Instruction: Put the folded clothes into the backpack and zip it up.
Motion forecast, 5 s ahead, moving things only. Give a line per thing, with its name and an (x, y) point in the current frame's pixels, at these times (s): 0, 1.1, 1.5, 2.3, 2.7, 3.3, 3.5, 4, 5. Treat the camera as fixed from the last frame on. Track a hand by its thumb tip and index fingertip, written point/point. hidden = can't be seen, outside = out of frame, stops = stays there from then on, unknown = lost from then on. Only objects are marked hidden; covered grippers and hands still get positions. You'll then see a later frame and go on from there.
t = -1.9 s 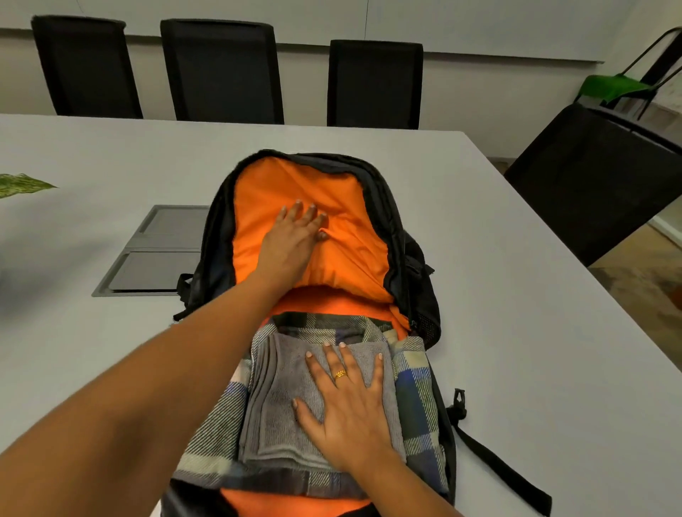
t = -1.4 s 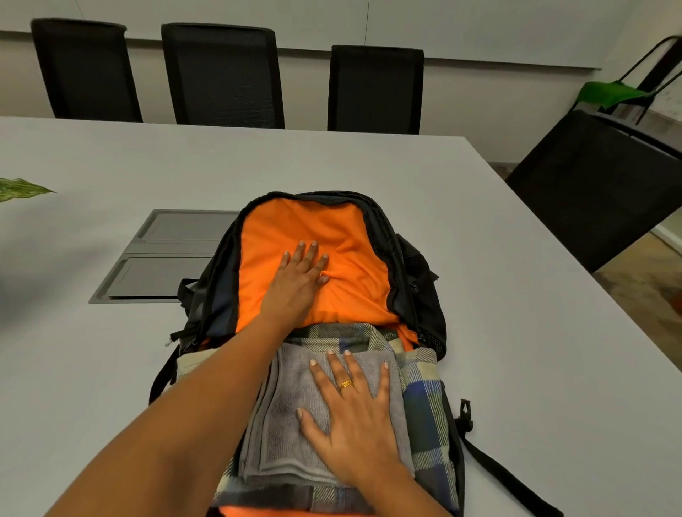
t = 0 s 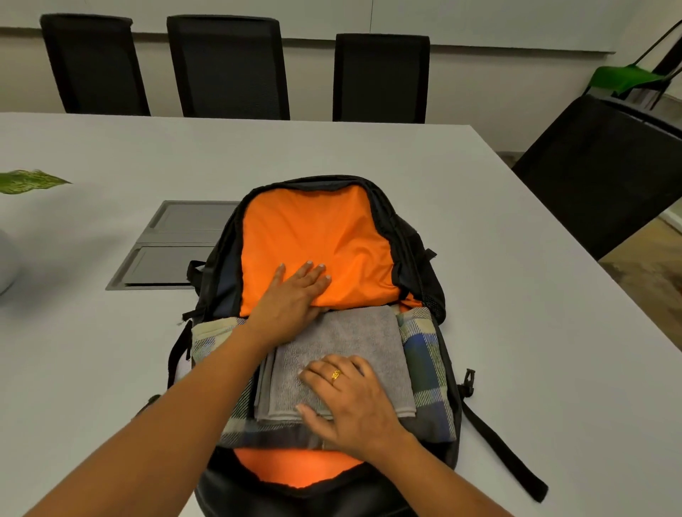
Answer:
black backpack with orange lining: (322, 330) (316, 344) (324, 360) (316, 353) (313, 355) (314, 356) (315, 357) (307, 364) (312, 362)
folded plaid cloth: (324, 378) (316, 390) (322, 395) (321, 394) (322, 393) (326, 389) (326, 391) (317, 397) (322, 396)
left hand: (328, 304)/(330, 270) (372, 433)/(362, 364) (311, 418)/(290, 369) (163, 415)/(162, 397) (182, 406)/(182, 410) (180, 387)/(197, 354) (175, 382)/(191, 357) (184, 392)/(166, 439) (179, 403)/(176, 432)
right hand: (299, 400)/(302, 374) (455, 420)/(450, 405) (350, 433)/(340, 425) (204, 414)/(205, 369) (237, 384)/(247, 350) (234, 387)/(245, 350) (228, 393)/(233, 360) (240, 421)/(236, 405) (223, 429)/(211, 411)

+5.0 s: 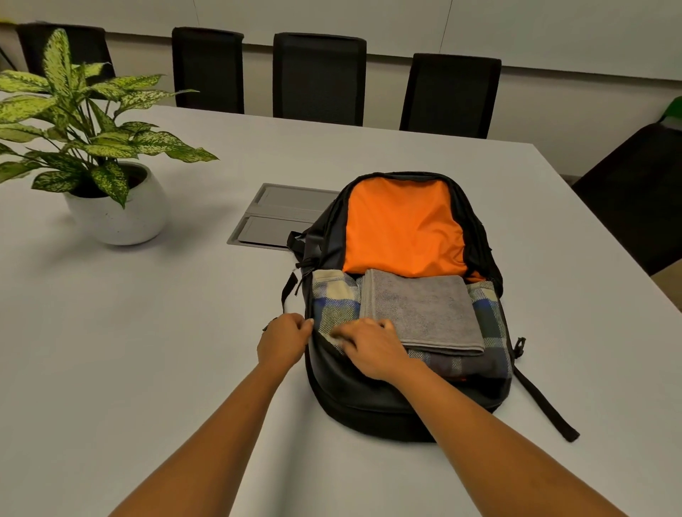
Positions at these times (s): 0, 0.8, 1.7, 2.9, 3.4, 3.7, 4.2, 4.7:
black backpack with orange lining: (405, 301) (405, 301) (408, 300) (417, 308) (411, 306) (411, 305) (415, 304) (405, 301)
left hand: (308, 314)/(304, 334) (313, 288)/(307, 300) (349, 337)/(344, 317) (361, 384)/(353, 376) (482, 369)/(484, 336) (494, 376)/(490, 323) (482, 368)/(482, 333) (488, 345)/(483, 331)
right hand: (339, 335)/(327, 325) (316, 315)/(318, 291) (361, 366)/(360, 361) (503, 392)/(493, 389) (513, 382)/(512, 368) (519, 375)/(512, 356) (515, 361)/(513, 355) (509, 376)/(504, 365)

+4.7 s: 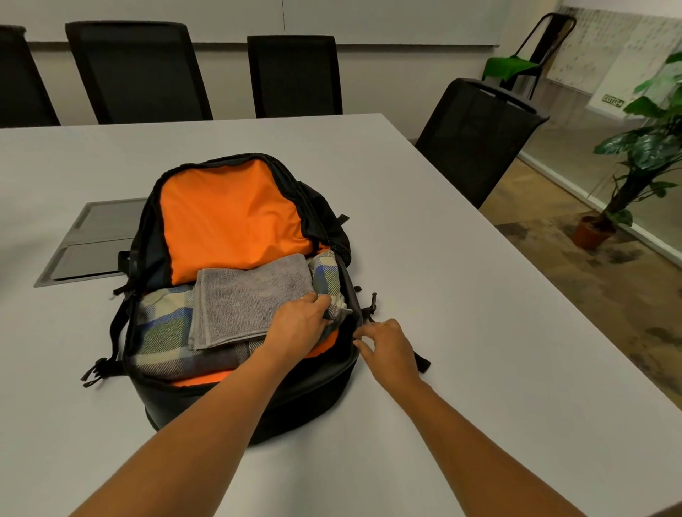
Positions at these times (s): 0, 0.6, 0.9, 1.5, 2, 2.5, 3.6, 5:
black backpack with orange lining: (241, 293) (241, 293) (241, 292) (242, 295) (240, 298) (240, 295) (242, 280) (249, 290)
folded plaid cloth: (239, 317) (238, 317) (238, 317) (240, 316) (239, 316) (241, 320) (235, 309) (251, 303)
left hand: (329, 312)/(325, 300) (327, 313)/(323, 300) (327, 312)/(324, 298) (340, 315)/(337, 298) (339, 294)/(324, 264) (345, 298)/(330, 271) (325, 298)/(324, 262) (231, 309)/(198, 294)
right hand: (356, 335)/(353, 325) (341, 346)/(336, 332) (334, 351)/(325, 337) (366, 327)/(364, 320) (356, 300)/(365, 291) (356, 294)/(360, 294) (362, 325)/(375, 343) (243, 352)/(225, 298)

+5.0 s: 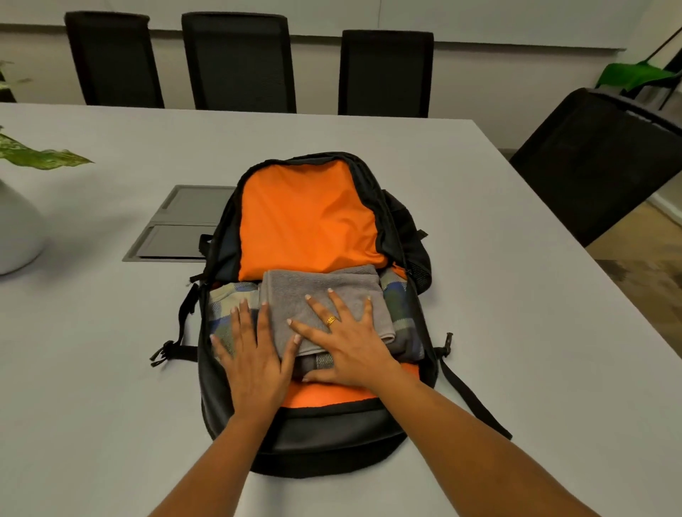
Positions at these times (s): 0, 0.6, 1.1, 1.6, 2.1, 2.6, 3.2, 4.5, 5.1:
black backpack with orange lining: (315, 307) (315, 307) (315, 307) (315, 307) (311, 301) (308, 289) stops
folded gray towel: (325, 308) (326, 301) (319, 284) (319, 285) (321, 290) (317, 286) (322, 292) (318, 287) (317, 284)
folded plaid cloth: (315, 323) (313, 316) (306, 301) (307, 302) (312, 305) (313, 299) (311, 304) (309, 300) (307, 299)
left hand: (297, 330)/(265, 303) (303, 358)/(252, 323) (301, 359)/(256, 324) (291, 293)/(277, 267) (314, 246)/(309, 220) (297, 201)/(285, 209) (305, 290)/(304, 286) (287, 226)/(277, 226) (308, 257)/(301, 245)
right hand: (301, 377)/(291, 314) (302, 358)/(298, 306) (297, 328)/(296, 283) (295, 294)/(304, 281) (298, 289)/(305, 278) (297, 293)/(300, 270) (318, 292)/(324, 279) (270, 331)/(263, 271) (312, 321)/(329, 284)

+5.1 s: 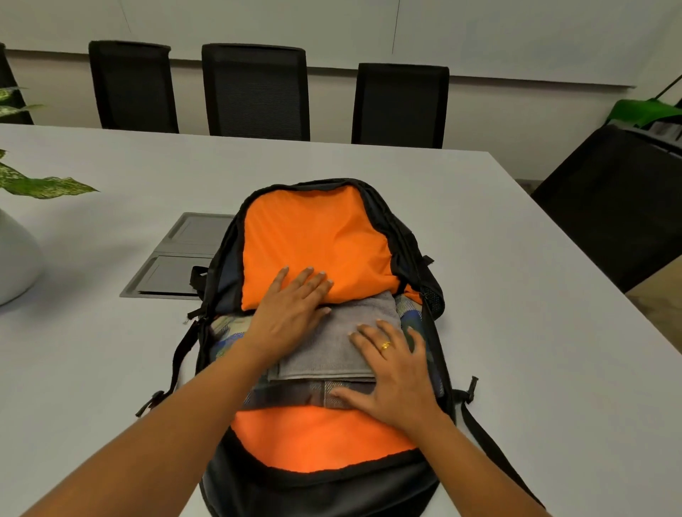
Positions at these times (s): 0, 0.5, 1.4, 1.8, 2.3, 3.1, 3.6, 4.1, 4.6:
folded gray towel: (337, 338) (334, 338) (330, 333) (334, 335) (334, 335) (329, 309) (335, 316) (332, 311) (326, 314)
folded plaid cloth: (325, 357) (318, 353) (309, 350) (316, 352) (322, 350) (319, 325) (323, 332) (325, 327) (317, 330)
left hand: (327, 307)/(319, 289) (357, 286)/(356, 278) (389, 355)/(399, 327) (385, 393)/(371, 340) (338, 416)/(303, 370) (345, 419)/(319, 380) (266, 386)/(211, 369) (266, 388)/(219, 379) (311, 378)/(284, 334)
right hand: (332, 385)/(351, 338) (340, 395)/(363, 343) (462, 425)/(452, 377) (394, 414)/(404, 361) (346, 388)/(316, 369) (340, 350)/(311, 331) (274, 378)/(256, 351) (264, 348)/(238, 342) (348, 358)/(337, 324)

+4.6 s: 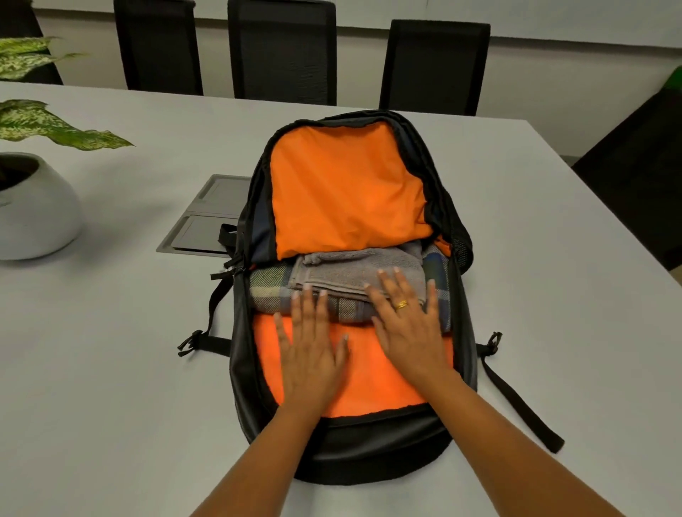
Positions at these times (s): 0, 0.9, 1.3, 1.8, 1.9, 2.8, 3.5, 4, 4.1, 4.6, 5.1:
black backpack with orange lining: (353, 292) (351, 280) (360, 289) (358, 289) (357, 289) (357, 315) (373, 353) (369, 344) stops
left hand: (345, 332)/(319, 288) (414, 302)/(418, 278) (322, 234)/(290, 204) (233, 175)/(260, 199) (208, 188)/(258, 206) (286, 362)/(254, 319) (258, 395)/(252, 376) (233, 306)/(236, 281) (239, 308)/(237, 285) (225, 331)/(233, 332) (222, 428)/(234, 445)
right hand: (381, 315)/(371, 281) (459, 349)/(449, 312) (425, 266)/(430, 244) (443, 196)/(451, 193) (463, 196)/(449, 198) (461, 354)/(464, 320) (489, 399)/(498, 370) (329, 352)/(336, 302) (327, 352)/(335, 305) stops

